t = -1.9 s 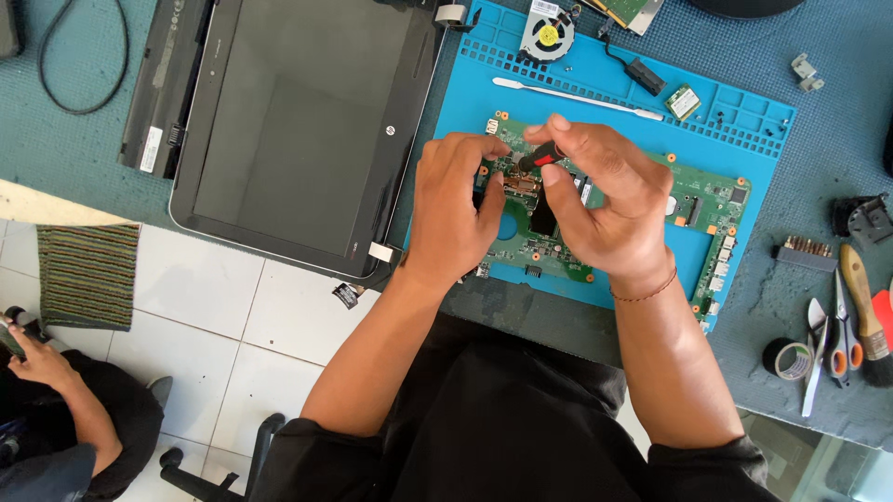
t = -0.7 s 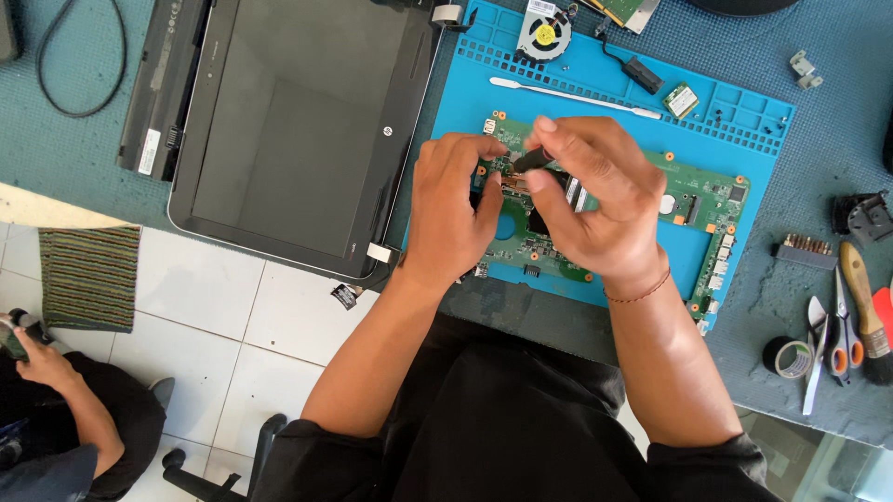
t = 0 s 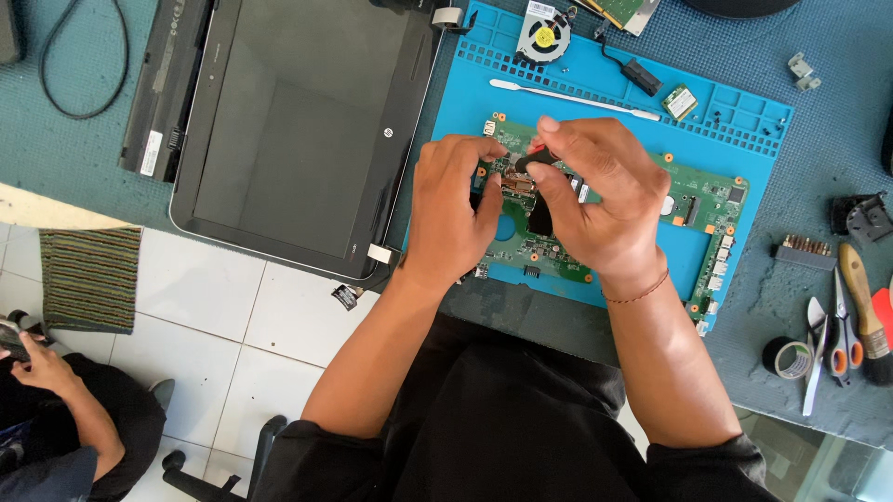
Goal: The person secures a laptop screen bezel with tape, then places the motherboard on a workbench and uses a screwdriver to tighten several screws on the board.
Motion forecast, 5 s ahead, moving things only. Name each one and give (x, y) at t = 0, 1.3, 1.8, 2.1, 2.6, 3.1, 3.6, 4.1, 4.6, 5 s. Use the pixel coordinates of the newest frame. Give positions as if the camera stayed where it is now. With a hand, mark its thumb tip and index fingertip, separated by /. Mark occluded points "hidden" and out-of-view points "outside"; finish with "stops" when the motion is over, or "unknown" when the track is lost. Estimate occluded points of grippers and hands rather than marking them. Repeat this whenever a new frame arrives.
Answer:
black and red screwdriver: (533, 159) (530, 159) (532, 156) (529, 159) (532, 162) (652, 134) (638, 139) (573, 151) (550, 154) (532, 163)
right hand: (536, 161)/(544, 130) (537, 161)/(538, 128) (538, 159)/(551, 117) (533, 163)/(538, 130) (535, 168)/(545, 136) (666, 134)/(733, 81) (645, 143)/(700, 89) (581, 155)/(612, 109) (558, 155)/(577, 116) (529, 163)/(535, 136)

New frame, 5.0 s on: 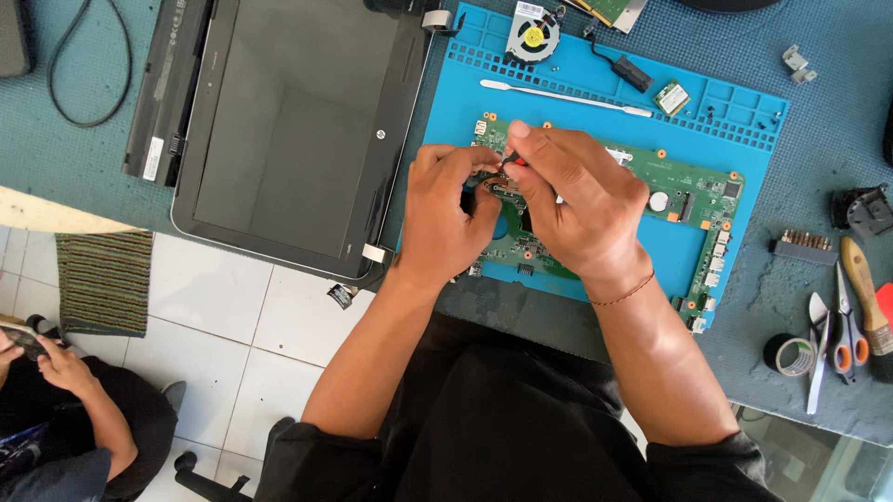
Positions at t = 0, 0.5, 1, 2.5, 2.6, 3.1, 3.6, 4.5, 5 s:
black and red screwdriver: (516, 160) (594, 145) (617, 160) (737, 225) (703, 212) (631, 167) (619, 169) (627, 170) (621, 174)
left hand: (480, 192)/(497, 162) (527, 210)/(524, 179) (527, 201)/(525, 191) (544, 224)/(539, 214) (550, 245)/(547, 217) (535, 226)/(534, 206) (533, 224)/(533, 211) (534, 220)/(525, 209) (529, 215)/(518, 205)
right hand: (514, 161)/(518, 134) (610, 131)/(657, 82) (629, 136)/(668, 84) (779, 212)/(844, 188) (732, 194)/(798, 166) (676, 148)/(704, 109) (653, 152)/(677, 111) (662, 155)/(694, 114) (658, 154)/(691, 133)

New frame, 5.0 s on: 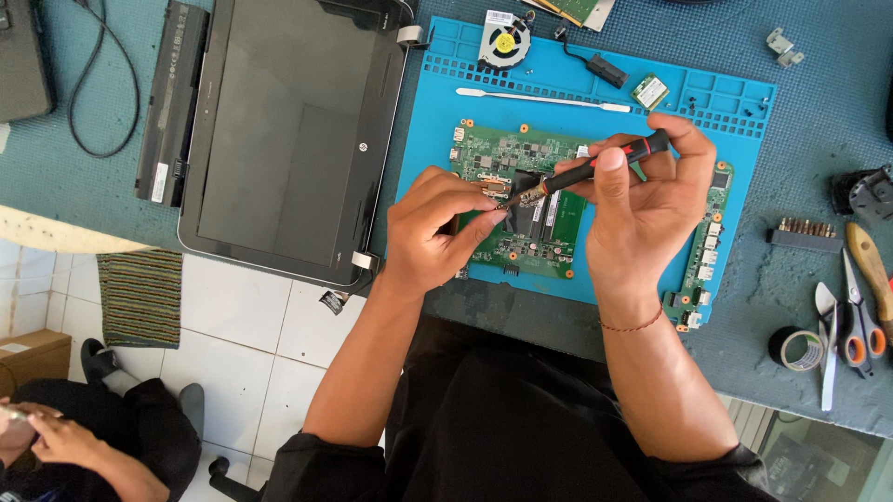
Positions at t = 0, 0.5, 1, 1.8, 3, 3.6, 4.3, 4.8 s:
black and red screwdriver: (583, 172) (574, 160) (556, 160) (535, 165) (517, 163) stops
left hand: (502, 216)/(491, 208) (505, 220)/(486, 194) (476, 193)/(493, 179) (492, 195)/(498, 179) (480, 196)/(490, 186) (472, 201)/(490, 185) stops
right hand: (615, 150)/(650, 127) (588, 151)/(633, 115) (566, 173)/(605, 124) (548, 177)/(569, 131) (531, 168)/(529, 120) (516, 176)/(521, 137) (523, 170)/(525, 134) (517, 175)/(522, 137)

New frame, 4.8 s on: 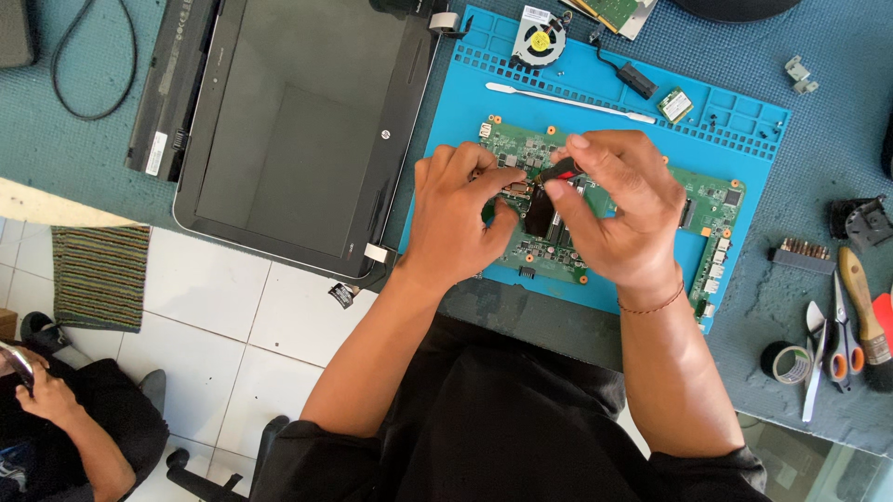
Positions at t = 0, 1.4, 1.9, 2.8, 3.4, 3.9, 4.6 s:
right hand: (556, 176)/(571, 139) (575, 172)/(583, 129) (576, 170)/(583, 129) (573, 170)/(586, 129) (563, 174)/(592, 130) (575, 169)/(590, 122) (561, 172)/(587, 138)

